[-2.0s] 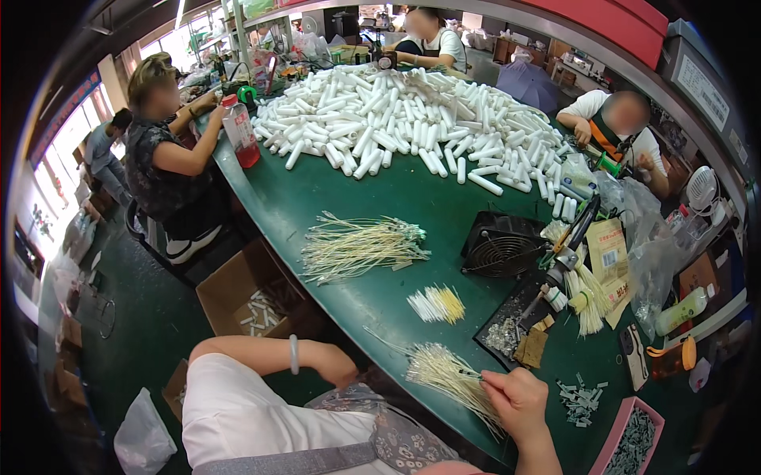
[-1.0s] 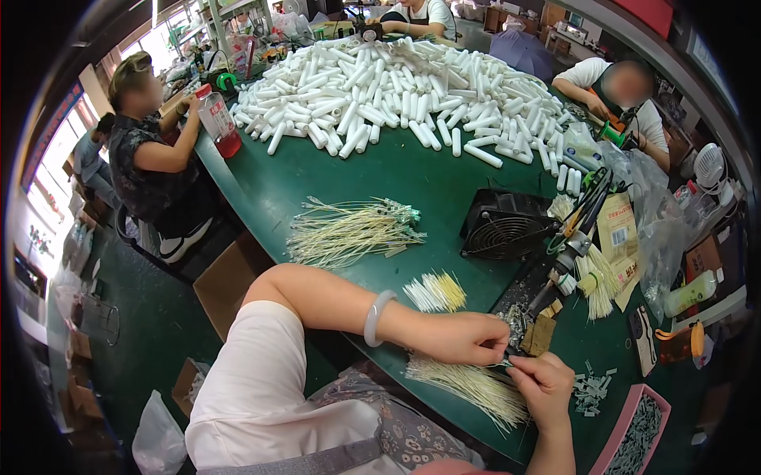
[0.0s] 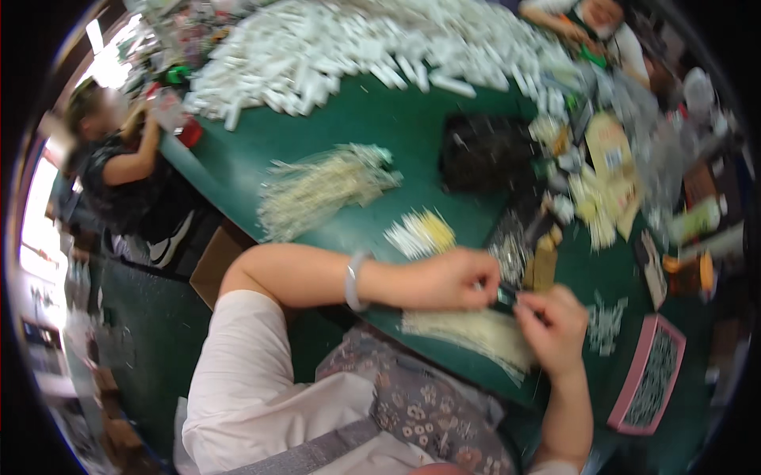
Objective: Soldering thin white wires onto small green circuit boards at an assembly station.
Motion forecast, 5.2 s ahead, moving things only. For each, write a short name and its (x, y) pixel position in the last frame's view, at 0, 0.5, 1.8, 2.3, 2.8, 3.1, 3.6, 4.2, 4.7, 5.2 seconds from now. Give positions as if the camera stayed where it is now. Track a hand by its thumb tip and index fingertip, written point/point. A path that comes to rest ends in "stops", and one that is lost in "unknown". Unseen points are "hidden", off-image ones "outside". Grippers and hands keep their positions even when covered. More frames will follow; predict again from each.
small green circuit board with wires: (505, 297) (505, 282) (510, 266) (512, 257) (514, 252) (516, 249) (518, 247) (510, 262) (514, 257) (511, 273)
thin silver solder wire: hidden (521, 298) (519, 271) (521, 264) (522, 259) (524, 257) (526, 256) (536, 268) (524, 265) (532, 275)
left hand: (488, 300)/(486, 294) (494, 285)/(493, 280) (491, 270)/(488, 263) (492, 261)/(490, 254) unknown
right hand: (518, 308)/(523, 300) (512, 296)/(518, 277) (519, 281)/(526, 278) (521, 273)/(525, 270) (523, 269)/(527, 264) (526, 266)/(528, 263) (527, 265)/(531, 261) (534, 274)/(541, 274) (524, 275)/(532, 275) (517, 277)/(523, 275)

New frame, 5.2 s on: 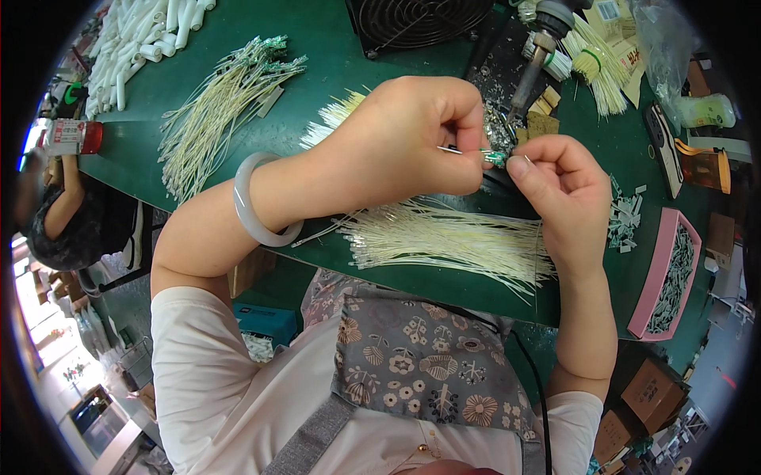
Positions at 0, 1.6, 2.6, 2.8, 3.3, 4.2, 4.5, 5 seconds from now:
small green circuit board with wires: (496, 158) (501, 123) (502, 120) (502, 123) (492, 144) hidden hidden hidden
small green circuit board: hidden hidden hidden hidden hidden hidden (614, 156) (494, 199)
thin silver solder wire: (527, 159) (510, 133) (512, 136) (514, 136) (587, 136) (630, 169) (597, 180) (521, 206)
left hand: (462, 164)/(457, 154) (479, 128)/(470, 118) (479, 127)/(468, 115) (479, 131)/(469, 119) (466, 147)/(460, 138) (271, 61)/(261, 41) (373, 99)/(374, 84) (377, 94)/(375, 85)
right hand: (506, 163)/(514, 160) (511, 147)/(521, 148) (513, 148)/(521, 150) (516, 149)/(524, 151) (582, 153)/(591, 147) (624, 186)/(626, 183) (617, 165)/(616, 147) (518, 206)/(515, 198)

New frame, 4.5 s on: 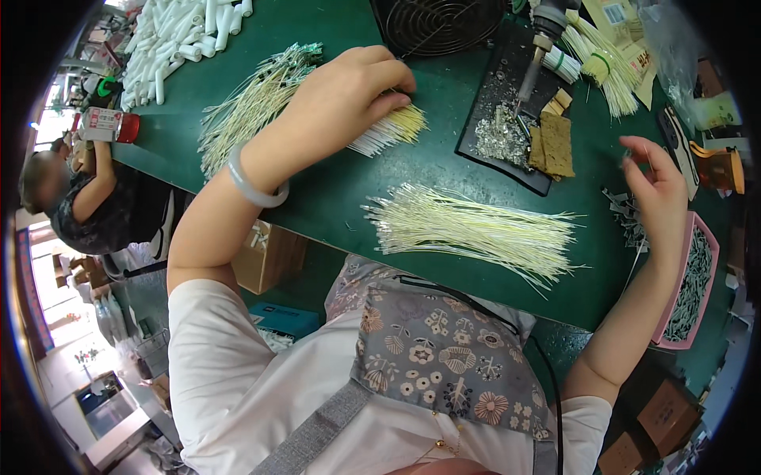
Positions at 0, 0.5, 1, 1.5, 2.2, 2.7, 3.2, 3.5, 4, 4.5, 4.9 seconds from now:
small green circuit board: (627, 154) (511, 194) (514, 180) (505, 177) (508, 166) (505, 162) (511, 164) (509, 159) (511, 155) (514, 140) (518, 129)
thin silver solder wire: (611, 179) (536, 200) (547, 195) (559, 189) (554, 177) (550, 168) (555, 172) (557, 165) (550, 154) (536, 141) (528, 142)
short yellow wire: hidden hidden (428, 114) (475, 177) (469, 168) (473, 161) (475, 162) (473, 159) hidden hidden hidden
left hand: (400, 101)/(400, 88) (403, 97)/(401, 90) (416, 116)/(413, 101) (482, 177)/(486, 167) (484, 171)/(477, 163) (483, 164)/(478, 156) (489, 165)/(482, 156) (486, 164)/(479, 156) (487, 162)/(477, 154) (487, 147)/(477, 138) (491, 138)/(480, 129)
right hand: (629, 163)/(628, 146) (534, 201)/(530, 192) (532, 189)/(532, 181) (516, 178)/(508, 165) (524, 178)/(529, 152) (514, 173)/(518, 158) (518, 165)/(522, 156) (514, 170)/(520, 158) (526, 163)/(528, 151) (537, 160)/(546, 157) (528, 151)/(540, 148)

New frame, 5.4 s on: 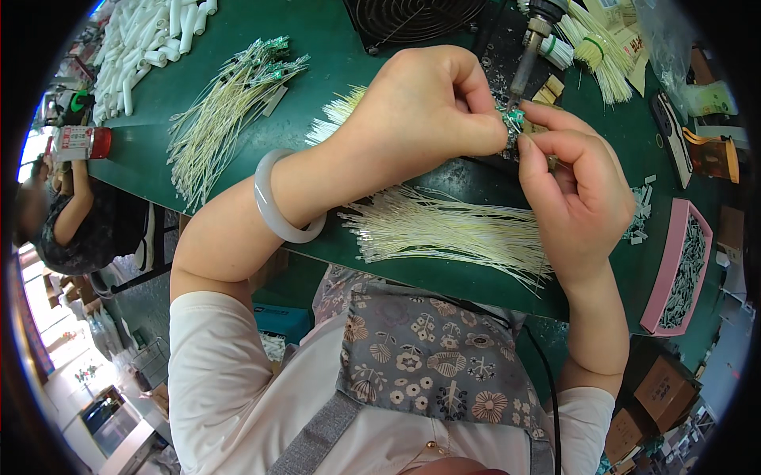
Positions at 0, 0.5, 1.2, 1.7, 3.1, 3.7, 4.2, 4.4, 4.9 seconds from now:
small green circuit board: (512, 118) (515, 111) (504, 125) (512, 119) (499, 155) (488, 188) (530, 172) (501, 200) (457, 230)
thin silver solder wire: (520, 129) (517, 124) (528, 133) (539, 145) (543, 177) (514, 205) (555, 186) (526, 210) (543, 207)
short yellow wire: hidden hidden hidden hidden (461, 158) (451, 187) (492, 182) (472, 201) (480, 227)
left hand: (482, 131)/(471, 116) (482, 127)/(470, 113) (475, 136)/(465, 124) (485, 131)/(475, 120) (464, 159)/(456, 152) (456, 182)/(451, 174) (422, 185)/(419, 171) (426, 183)/(431, 170) (325, 198)/(330, 176)
right hand: (523, 142)/(537, 142) (523, 137)/(537, 137) (538, 149)/(544, 141) (529, 145)/(539, 139) (533, 166)/(548, 162) (501, 193)/(506, 181) (534, 189)/(535, 174) (508, 211)/(509, 199) (499, 229)/(501, 221)

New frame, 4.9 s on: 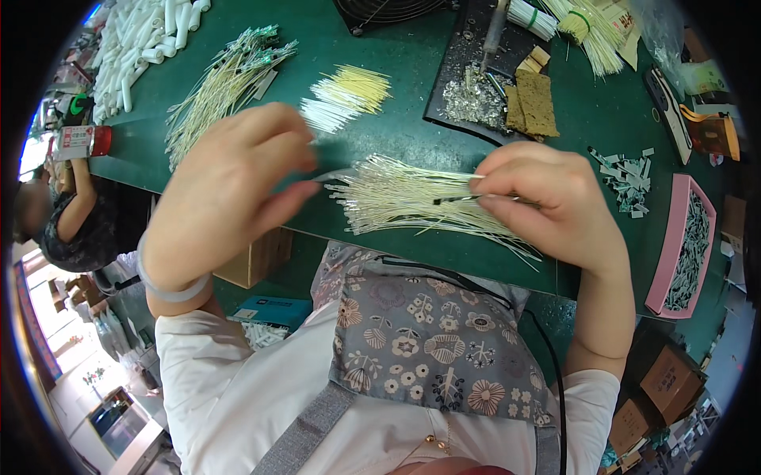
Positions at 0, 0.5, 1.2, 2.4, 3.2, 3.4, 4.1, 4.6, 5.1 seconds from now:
small green circuit board: (445, 201) (505, 183) (482, 189) (476, 166) (481, 130) (482, 120) (488, 90) (493, 82) (487, 86)
thin silver solder wire: (532, 173) (549, 169) (516, 159) hidden (503, 125) (499, 122) (499, 106) stops
long white-yellow wire pair with LED: hidden (449, 147) (461, 169) (478, 141) hidden hidden hidden hidden hidden
left hand: (309, 171)/(312, 148) (427, 162)/(416, 158) (433, 174)/(429, 168) (470, 153)/(464, 145) (460, 141)/(451, 134) (456, 132)/(448, 125) (462, 105)/(450, 94) (456, 94)/(450, 85) (455, 97)/(447, 88)
right hand: (489, 199)/(490, 190) (528, 178)/(535, 172) (501, 171)/(498, 155) (494, 156)/(493, 138) (496, 140)/(497, 125) (504, 139)/(511, 129) (507, 119)/(515, 117) (508, 110)/(516, 104) (511, 114)/(516, 111)

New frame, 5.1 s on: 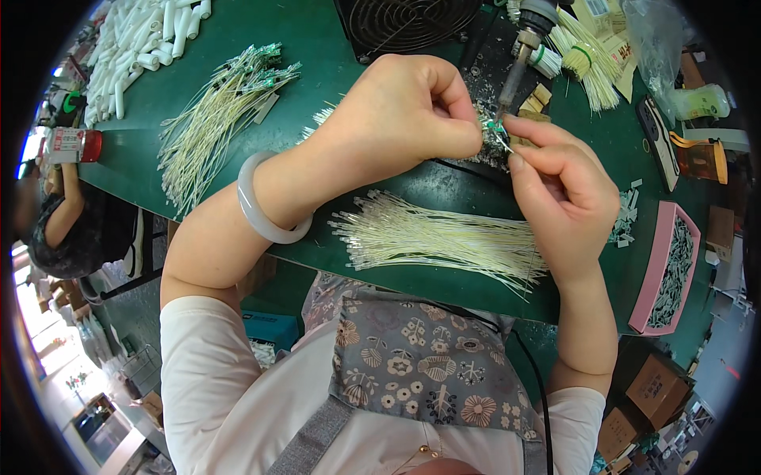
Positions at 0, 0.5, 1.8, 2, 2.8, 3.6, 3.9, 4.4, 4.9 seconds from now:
small green circuit board: (492, 126) (491, 133) (493, 134) (492, 136) (494, 135) (493, 135) (490, 155) (484, 191) (479, 190)
thin silver solder wire: (505, 144) (508, 145) (504, 141) (505, 145) (504, 139) (515, 142) (522, 175) (505, 202) (500, 202)
long white-yellow wire pair with LED: hidden hidden (458, 139) (456, 142) (457, 134) (458, 139) (429, 160) (373, 203) (371, 203)
left hand: (460, 136)/(453, 126) (464, 143)/(453, 132) (464, 136)/(457, 124) (464, 138)/(457, 128) (466, 133)/(459, 119) (466, 139)/(458, 126) (458, 157)/(451, 147) (348, 113)/(340, 102) (339, 123)/(337, 114)
right hand: (514, 156)/(520, 154) (512, 158)/(517, 155) (510, 153)/(515, 150) (509, 154)/(515, 152) (509, 151)/(513, 150) (517, 155)/(520, 147) (507, 172)/(515, 154) (497, 203)/(498, 187) (494, 204)/(494, 188)

